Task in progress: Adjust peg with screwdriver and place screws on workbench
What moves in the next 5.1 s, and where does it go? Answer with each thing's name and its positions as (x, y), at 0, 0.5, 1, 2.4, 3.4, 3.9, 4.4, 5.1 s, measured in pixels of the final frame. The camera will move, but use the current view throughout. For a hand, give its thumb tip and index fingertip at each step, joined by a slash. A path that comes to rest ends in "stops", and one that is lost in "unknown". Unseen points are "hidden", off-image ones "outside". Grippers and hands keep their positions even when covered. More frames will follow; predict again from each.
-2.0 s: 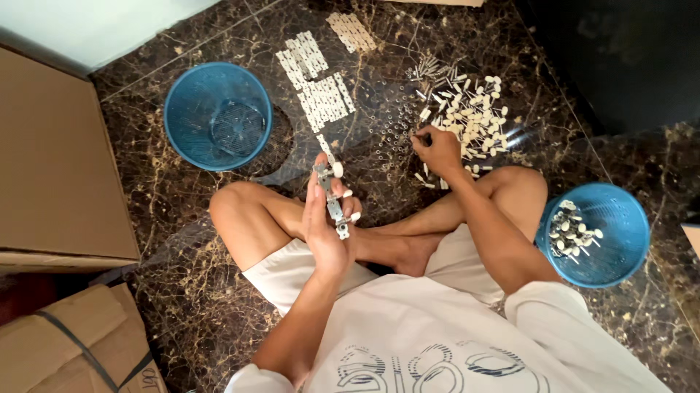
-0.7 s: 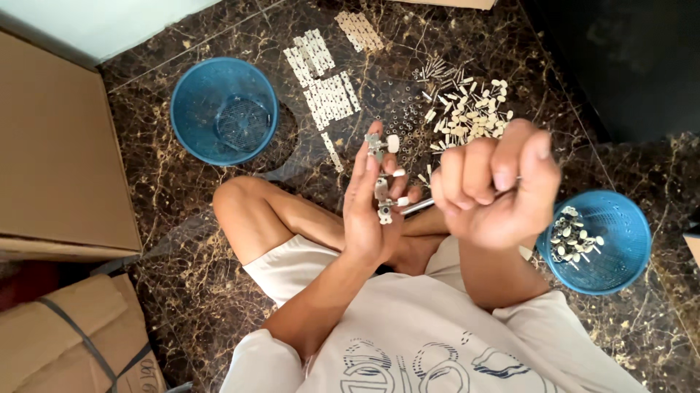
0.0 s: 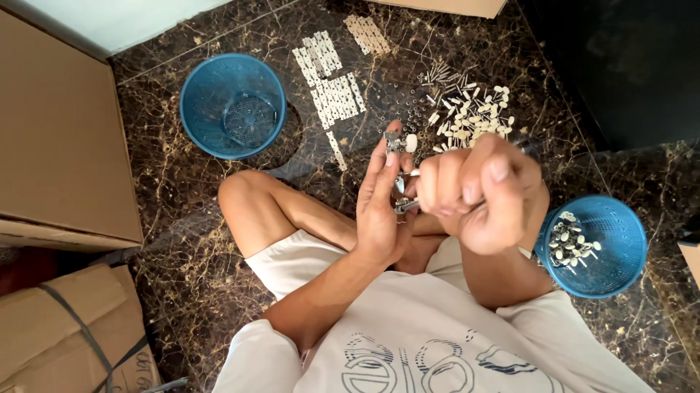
metal tuner plate: (397, 178) (398, 179) (405, 182) (393, 181) (391, 172) (389, 166) (386, 165) (392, 161)
black-handled screwdriver: (416, 203) (421, 206) (429, 212) (473, 198) (451, 178) (450, 181) (451, 182) (455, 172)
white-knob tuning peg: (410, 143) (412, 144) (423, 148) (407, 144) (404, 135) (404, 132) stops
white-knob tuning peg: (413, 172) (415, 173) hidden (413, 173) (410, 164) (408, 161) stops
left hand: (395, 157)/(396, 125) (394, 155)/(398, 125) (406, 154)/(412, 128) (379, 154)/(392, 125) (377, 144)/(390, 117) (375, 142)/(388, 115) (374, 140)/(387, 111) (379, 136)/(392, 108)
right hand: (490, 164)/(470, 197) (507, 163)/(483, 196) (509, 198)/(484, 222) (507, 193)/(496, 137) (448, 178)/(483, 155) (448, 186)/(479, 154) (439, 196)/(473, 157) (449, 175)/(487, 153)

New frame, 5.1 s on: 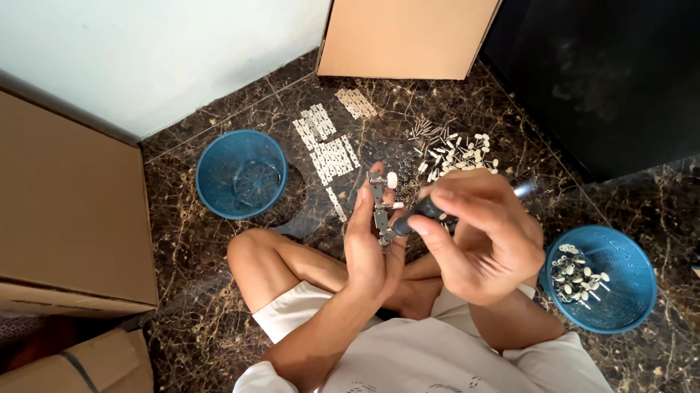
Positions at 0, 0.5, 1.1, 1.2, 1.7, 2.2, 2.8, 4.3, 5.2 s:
right hand: (415, 218)/(439, 198) (414, 226)/(431, 202) (427, 221)/(432, 194) (408, 222)/(435, 197) (416, 214)/(429, 190) (410, 215)/(434, 193) (423, 213)/(437, 194) (422, 212)/(433, 192) (432, 218)/(446, 200)

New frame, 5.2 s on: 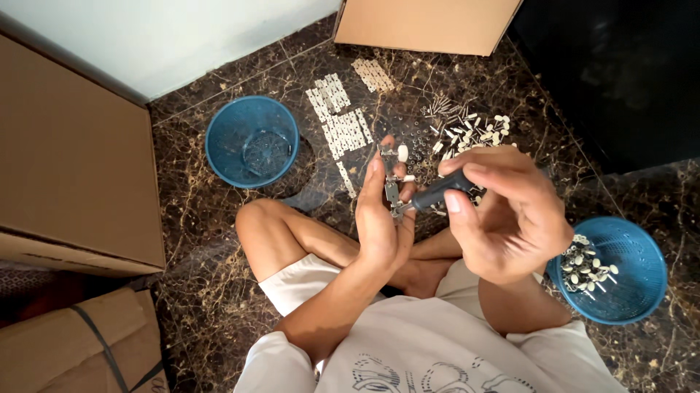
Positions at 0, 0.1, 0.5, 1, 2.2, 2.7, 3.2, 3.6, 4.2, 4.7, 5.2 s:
black-handled screwdriver: (441, 190) (438, 190) (439, 185) (439, 189) (435, 187) (434, 187) (435, 187) (433, 189) (432, 189) (432, 188) (491, 213)
right hand: (455, 194)/(474, 175) (448, 192)/(472, 174) (440, 185)/(479, 167) (458, 193)/(472, 169) (455, 183)/(474, 169) (457, 190)/(466, 165) (450, 183)/(476, 165) (457, 187)/(475, 164) (442, 180)/(471, 165) (454, 190)/(466, 155) (530, 217)/(539, 189)

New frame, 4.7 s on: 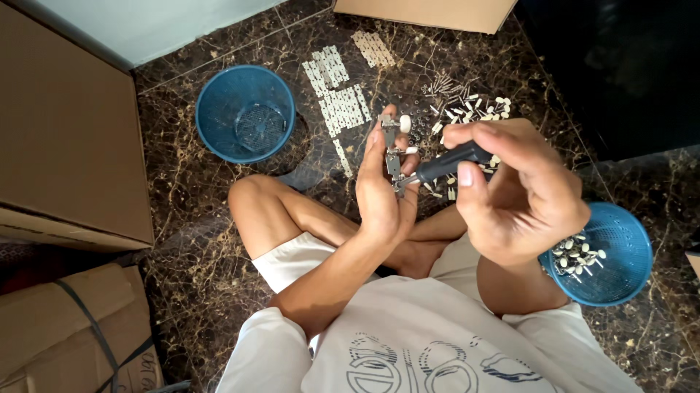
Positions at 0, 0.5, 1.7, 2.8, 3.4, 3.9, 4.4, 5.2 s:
metal tuner plate: (393, 156) (392, 159) (351, 168) (337, 181) (382, 185) (385, 188) (380, 182) (331, 178)
black-handled screwdriver: (444, 165) (507, 192) (507, 156) (426, 150) (415, 227) (438, 207) (463, 173) (398, 218)
white-knob tuning peg: (404, 123) (403, 122) (356, 134) (347, 151) (401, 159) (404, 164) (399, 158) (343, 150)
white-knob tuning peg: (410, 150) (409, 150) (365, 159) (352, 175) (398, 185) (400, 189) (394, 183) (344, 176)
white-knob tuning peg: hidden (415, 179) (375, 185) (358, 199) (395, 209) (398, 213) (390, 208) (347, 200)
left hand: (378, 133)/(392, 108) (378, 137)/(390, 111) (333, 151)/(341, 120) (323, 162)/(333, 138) (375, 160)/(395, 145) (380, 164)/(399, 147) (372, 158)/(394, 149) (320, 156)/(336, 155)
right hand: (466, 168)/(483, 131) (549, 197)/(561, 168) (478, 142)/(482, 137) (409, 146)/(412, 147) (396, 177)/(388, 181) (420, 192)/(417, 186) (442, 157)/(442, 163) (353, 202)/(352, 194)

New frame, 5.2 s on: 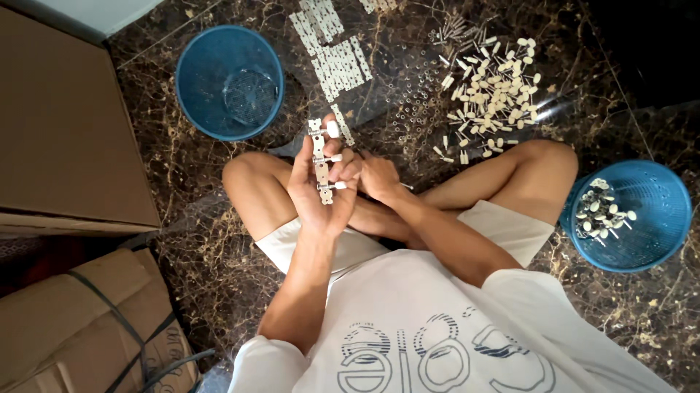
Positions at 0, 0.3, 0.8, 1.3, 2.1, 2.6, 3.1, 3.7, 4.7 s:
metal tuner plate: (320, 162) (323, 162) (343, 160) (348, 164) (374, 150) (356, 155) (361, 163) (404, 157) (378, 162)
black-handled screwdriver: (405, 186) (400, 168) (391, 138) (396, 150) (411, 182) hidden hidden (451, 167) (468, 145)
white-knob tuning peg: (331, 129) (333, 130) (356, 128) (361, 136) (389, 120) (365, 126) (374, 139) (419, 154) hidden
white-knob tuning peg: (335, 158) (337, 158) (357, 158) (361, 161) (387, 147) (369, 151) (374, 164) (411, 175) (388, 167)
white-knob tuning peg: (339, 186) (340, 185) (358, 184) (361, 187) (386, 174) (374, 174) (374, 187) hidden (385, 190)
left hand: (306, 138)/(323, 136) (308, 137)/(326, 137) (331, 134)/(352, 124) (337, 139)/(356, 134) (365, 124)/(382, 143) (342, 129)/(362, 127) (357, 147)/(369, 144) (400, 153)/(408, 150) (373, 161)/(386, 143)
right hand: (356, 172)/(355, 162) (359, 168)/(358, 161) (385, 146)/(392, 144) (476, 44)/(478, 57) (380, 181)/(394, 187) (454, 80)/(458, 82) (464, 48)/(464, 54) (419, 155)/(418, 158) (490, 101)/(475, 110)

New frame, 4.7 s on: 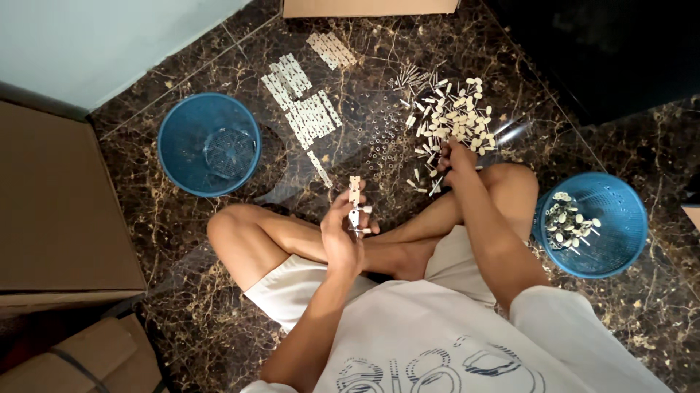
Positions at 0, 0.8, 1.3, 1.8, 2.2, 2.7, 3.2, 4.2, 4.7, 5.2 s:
metal tuner plate: (355, 205) (372, 178) (378, 178) (357, 180) (354, 176) (361, 174) (332, 169) (348, 197) (337, 171) (325, 164)
black-handled screwdriver: (440, 177) (411, 202) (420, 194) (440, 186) (437, 204) (390, 217) (422, 214) (414, 249) (377, 214) (379, 221)
white-knob tuning peg: (365, 209) (380, 189) hidden hidden hidden hidden hidden hidden hidden hidden
white-knob tuning peg: (365, 230) (377, 209) (384, 209) (368, 209) (365, 205) (371, 210) (411, 183) hidden hidden hidden
left hand: (350, 205)/(361, 187) (367, 191)/(371, 174) (375, 196)/(375, 173) (356, 197)/(358, 179) (352, 191)/(356, 175) (359, 188)/(362, 170) (334, 186)/(337, 170) (353, 203)/(354, 196) (340, 205)/(338, 195) (343, 204)/(345, 196)
right hand: (453, 136)/(441, 145) (382, 200)/(382, 183) (389, 193)/(387, 197) (453, 139)/(449, 145) (421, 154)/(424, 161) (366, 212)/(371, 218) (418, 164)/(412, 167) (364, 220)/(366, 214) (347, 184)/(349, 185) (345, 186)/(349, 194)

